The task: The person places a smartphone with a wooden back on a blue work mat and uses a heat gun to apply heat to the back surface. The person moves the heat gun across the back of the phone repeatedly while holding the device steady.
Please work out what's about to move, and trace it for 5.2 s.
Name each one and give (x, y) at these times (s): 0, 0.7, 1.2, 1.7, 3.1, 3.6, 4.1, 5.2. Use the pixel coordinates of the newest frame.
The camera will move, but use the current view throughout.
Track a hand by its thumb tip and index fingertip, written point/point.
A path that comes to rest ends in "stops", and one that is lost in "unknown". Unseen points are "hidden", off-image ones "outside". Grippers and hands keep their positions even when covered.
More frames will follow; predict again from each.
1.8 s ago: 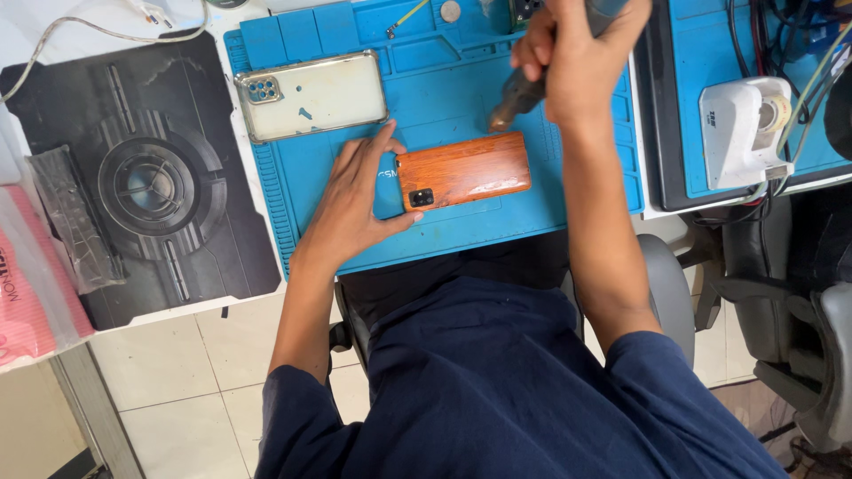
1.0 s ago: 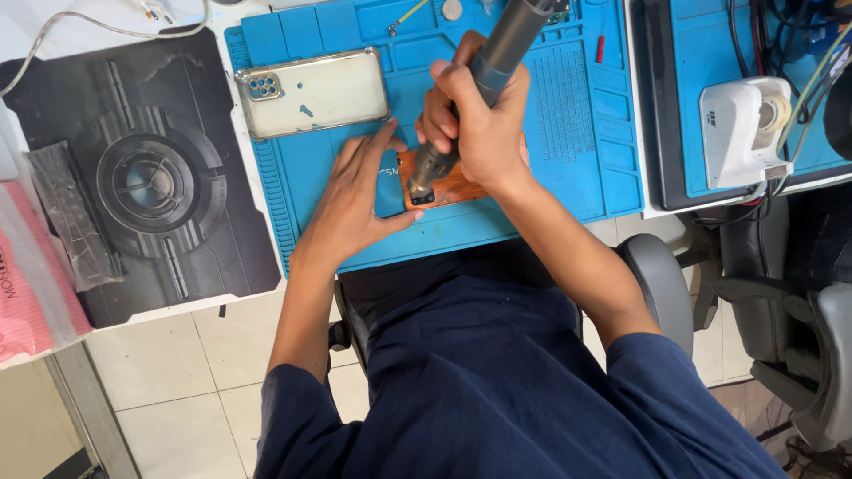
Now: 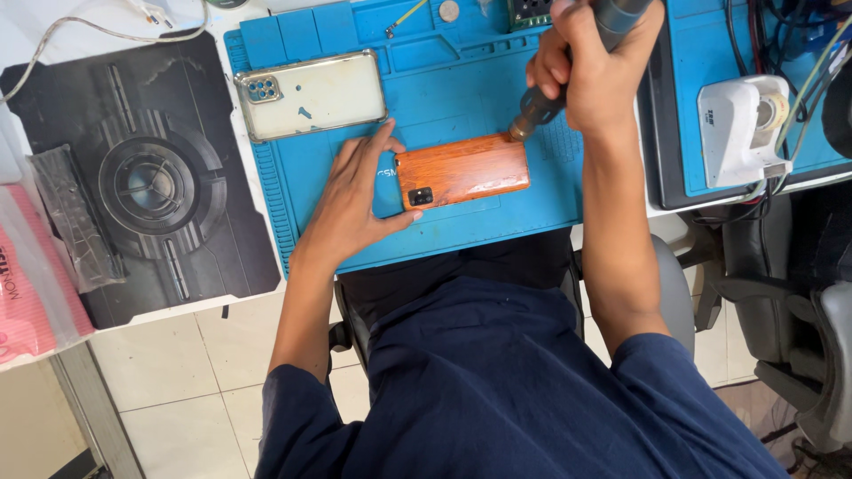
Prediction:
heat gun: (592, 43) (474, 88) (515, 96) (592, 57) (484, 109) (574, 75) (559, 34) (501, 106)
right hand: outside/(566, 26) (438, 62)/(462, 82) (474, 90)/(503, 100) (559, 44)/(581, 57) (445, 102)/(472, 109) (532, 70)/(562, 89) (524, 2)/(528, 26) (458, 103)/(487, 112)

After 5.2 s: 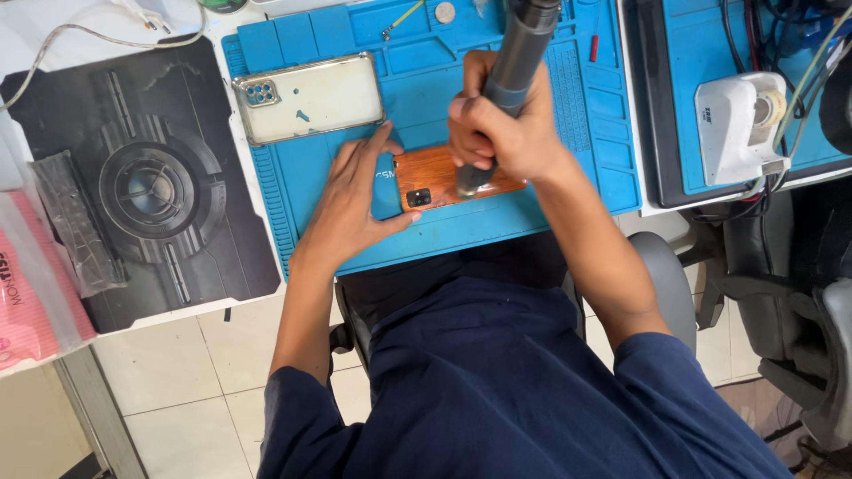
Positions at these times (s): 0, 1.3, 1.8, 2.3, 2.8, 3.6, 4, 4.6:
heat gun: (502, 104) (471, 80) (484, 107) (569, 83) (569, 33) (442, 110) (502, 101) (578, 48)
smartphone with wooden back: (451, 173) (459, 174) (472, 184) (460, 172) (461, 172) (460, 189) (449, 172) (460, 172)
right hand: (459, 101)/(488, 110) (435, 55)/(457, 72) (442, 105)/(471, 113) (529, 83)/(557, 97) (536, 4)/(545, 21) (398, 98)/(429, 111) (459, 100)/(488, 108) (540, 29)/(555, 45)

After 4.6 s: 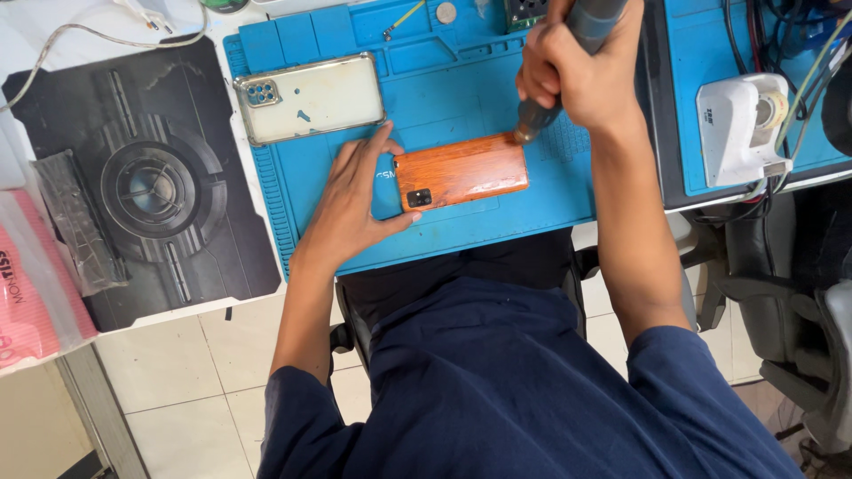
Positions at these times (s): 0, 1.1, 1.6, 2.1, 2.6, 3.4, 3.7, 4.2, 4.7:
heat gun: (579, 47) (572, 37) (598, 78) (460, 114) (463, 55) (607, 67) (529, 109) (642, 93) (791, 123)
smartphone with wooden back: (461, 172) (460, 171) (459, 170) (450, 191) (461, 173) (459, 172) (458, 175) (465, 179) (465, 179)
left hand: (415, 220)/(386, 119) (415, 221)/(387, 119) (414, 220)/(384, 118) (415, 219)/(384, 119) (418, 219)/(387, 119) (413, 222)/(385, 121) (413, 223)/(386, 122) (439, 421)/(418, 443) outside
right hand: (541, 28)/(556, 44) outside/(552, 25) (564, 60)/(583, 77) (419, 102)/(446, 116) (427, 26)/(441, 50) (575, 47)/(593, 65) (491, 98)/(514, 109) (660, 79)/(621, 63) outside

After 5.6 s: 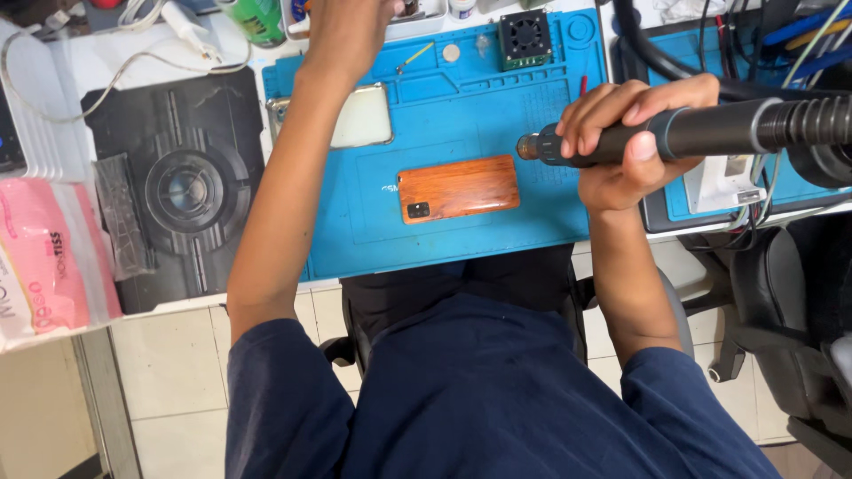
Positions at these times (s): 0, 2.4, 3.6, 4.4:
heat gun: (652, 138) (652, 140) (589, 142) (593, 142)
right hand: (637, 130)/(646, 108) (630, 113)/(639, 118) (556, 130)/(571, 135) (556, 132)/(573, 136)

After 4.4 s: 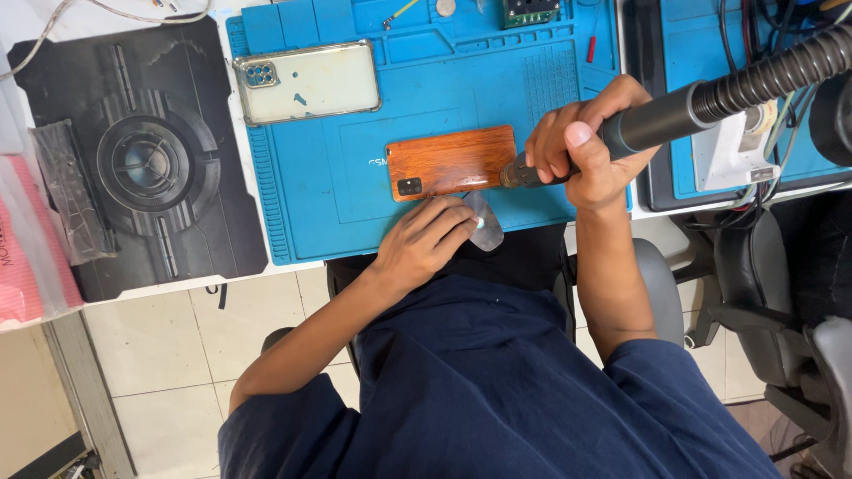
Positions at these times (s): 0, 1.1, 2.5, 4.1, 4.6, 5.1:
heat gun: (615, 136) (621, 130) (478, 94) (437, 117) (429, 123) (421, 102)
left hand: (463, 233)/(470, 219) (466, 212)/(477, 201) (505, 190)/(437, 46) (454, 133)/(478, 94) (445, 141)/(482, 99) (431, 96)/(448, 111)
right hand: (575, 123)/(592, 126) (589, 113)/(601, 116) (476, 117)/(465, 81) unknown

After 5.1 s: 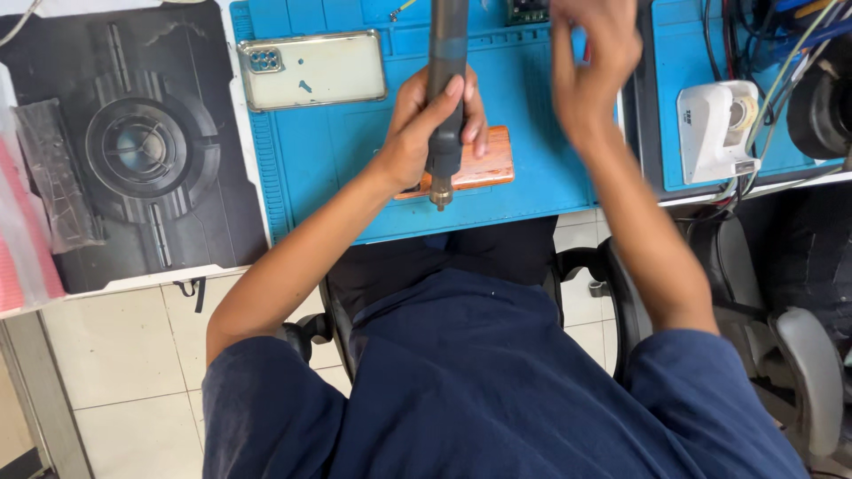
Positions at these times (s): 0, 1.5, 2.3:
heat gun: (446, 90) (402, 97) (408, 97)
thin metal pry tool: hidden (533, 200) (503, 204)
left hand: (458, 84)/(469, 101) (420, 67)/(418, 101) (424, 69)/(423, 105)
right hand: (561, 41)/(554, 36) (521, 197)/(527, 187) (505, 207)/(506, 200)

